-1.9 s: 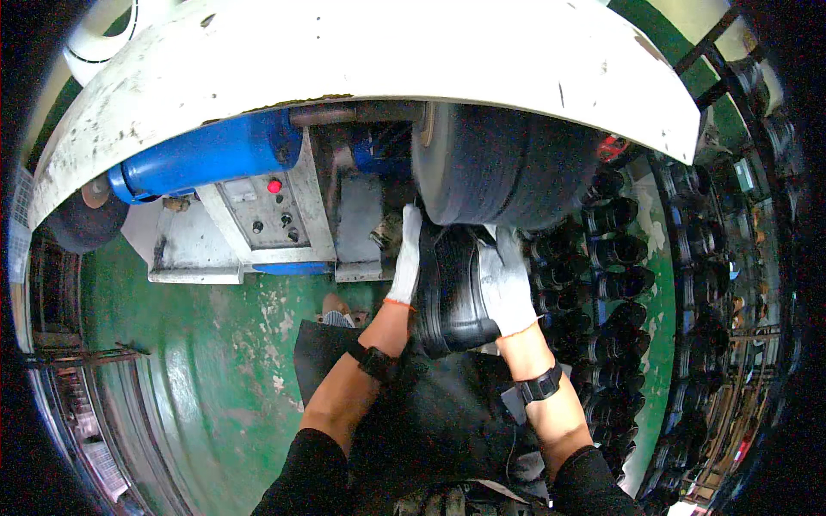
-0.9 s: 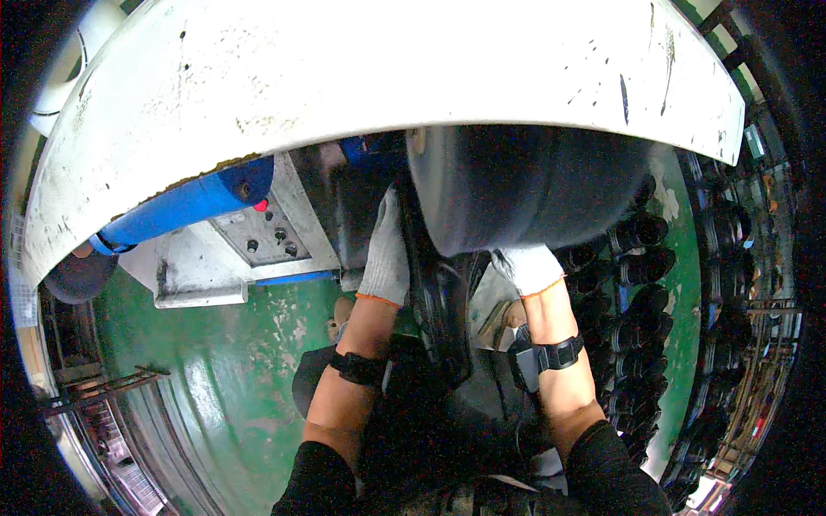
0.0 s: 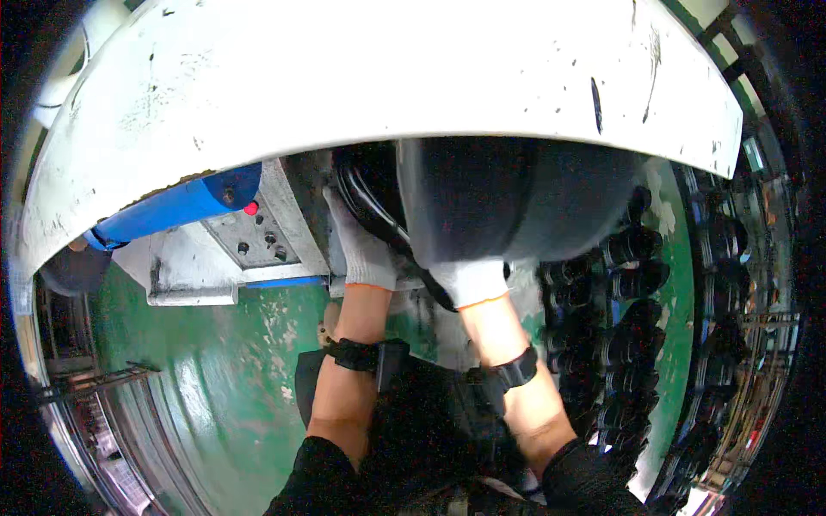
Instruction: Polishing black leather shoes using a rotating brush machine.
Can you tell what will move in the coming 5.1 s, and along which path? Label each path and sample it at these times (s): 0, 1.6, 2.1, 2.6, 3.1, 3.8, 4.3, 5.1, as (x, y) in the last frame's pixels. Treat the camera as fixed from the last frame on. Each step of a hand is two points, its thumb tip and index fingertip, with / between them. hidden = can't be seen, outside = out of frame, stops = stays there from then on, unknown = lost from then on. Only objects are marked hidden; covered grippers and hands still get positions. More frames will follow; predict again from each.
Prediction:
black leather shoe: hidden hidden hidden (482, 398) (442, 302) (451, 273) (413, 296) (381, 227)
left hand: (328, 188)/(362, 161) (628, 467)/(627, 461) (588, 433)/(594, 436) (450, 306)/(484, 301) (395, 197)/(432, 192) (391, 194)/(426, 192) (395, 205)/(437, 202) (328, 182)/(361, 157)

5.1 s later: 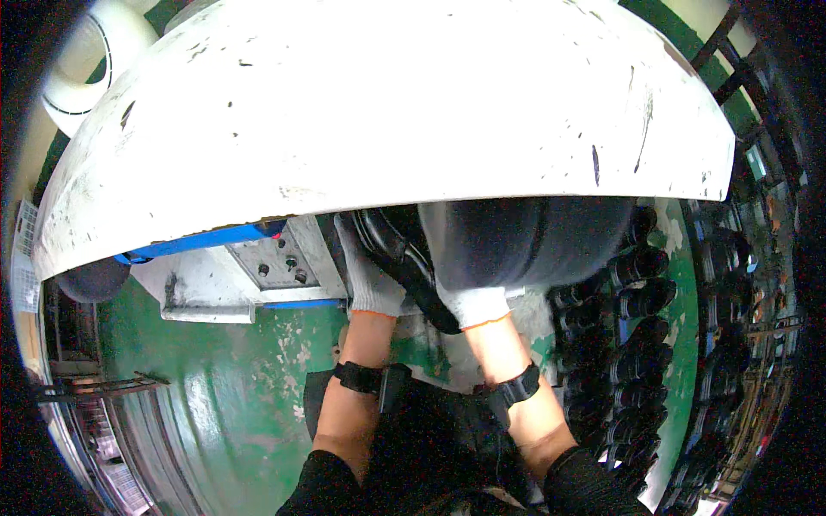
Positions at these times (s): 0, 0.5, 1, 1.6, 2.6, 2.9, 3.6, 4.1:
black leather shoe: (403, 261) (483, 329) (669, 474) hidden hidden hidden hidden hidden
black leather shoe: hidden hidden hidden hidden (494, 365) (468, 326) (435, 278) (457, 334)
left hand: (348, 214)/(380, 191) (431, 278)/(483, 266) (645, 462)/(667, 420) (632, 475)/(640, 452) (427, 314)/(482, 306) (411, 244)/(466, 238) (398, 231)/(416, 218) (407, 230)/(427, 229)
right hand: (433, 240)/(452, 194) (495, 343)/(512, 314) outside/(677, 506) unknown

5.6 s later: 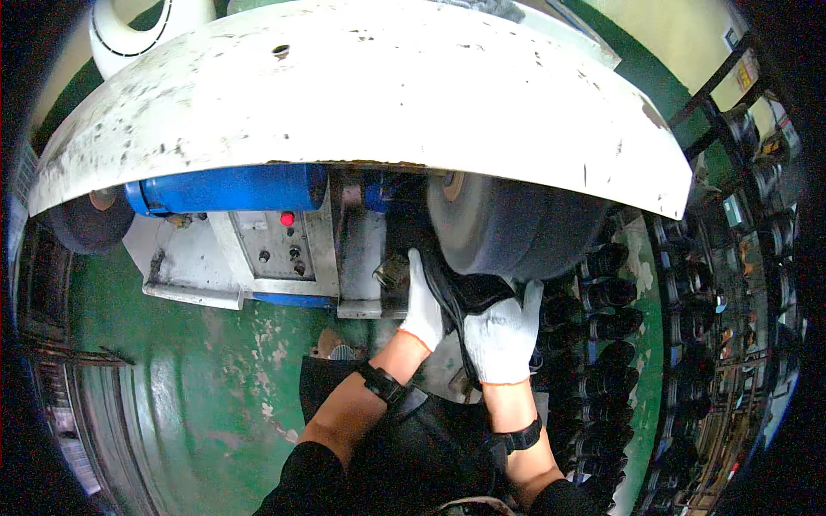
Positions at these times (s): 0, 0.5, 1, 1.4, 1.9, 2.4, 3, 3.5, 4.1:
black leather shoe: (462, 294) (558, 379) hidden hidden hidden hidden hidden hidden hidden
black leather shoe: hidden hidden hidden hidden (526, 416) (449, 332) (420, 286) (422, 333) (425, 282)
left hand: (408, 247)/(448, 240) (539, 317)/(598, 337) (624, 434)/(630, 438) (585, 432)/(588, 433) (489, 364)/(537, 359) (398, 262)/(451, 258) (390, 222)/(416, 221) (393, 229)/(403, 237) (409, 228)/(445, 222)
right hand: (510, 286)/(489, 290) (546, 454)/(548, 435) unknown

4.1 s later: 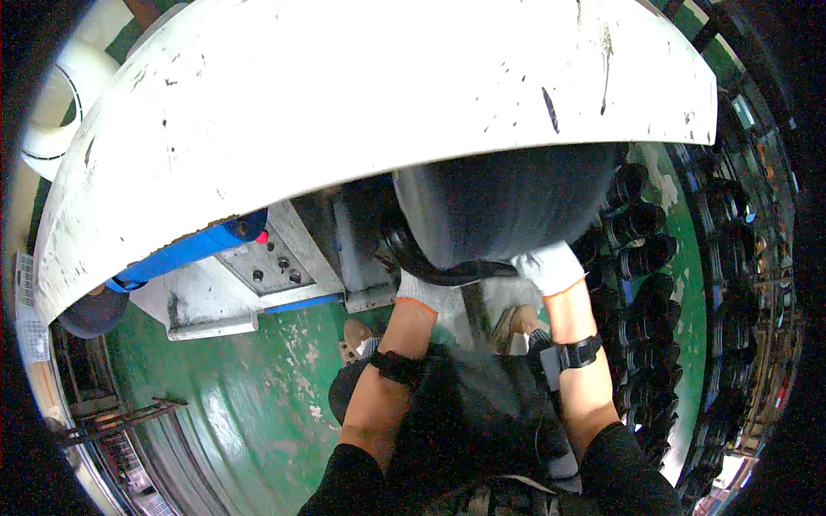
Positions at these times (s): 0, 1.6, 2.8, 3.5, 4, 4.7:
black leather shoe: hidden hidden (505, 368) (422, 278) (467, 306) (414, 272)
left hand: (400, 208)/(440, 190) (666, 424)/(671, 412) (443, 287)/(494, 271) (368, 204)/(377, 189) (401, 208)/(434, 204) (434, 212)/(455, 197)

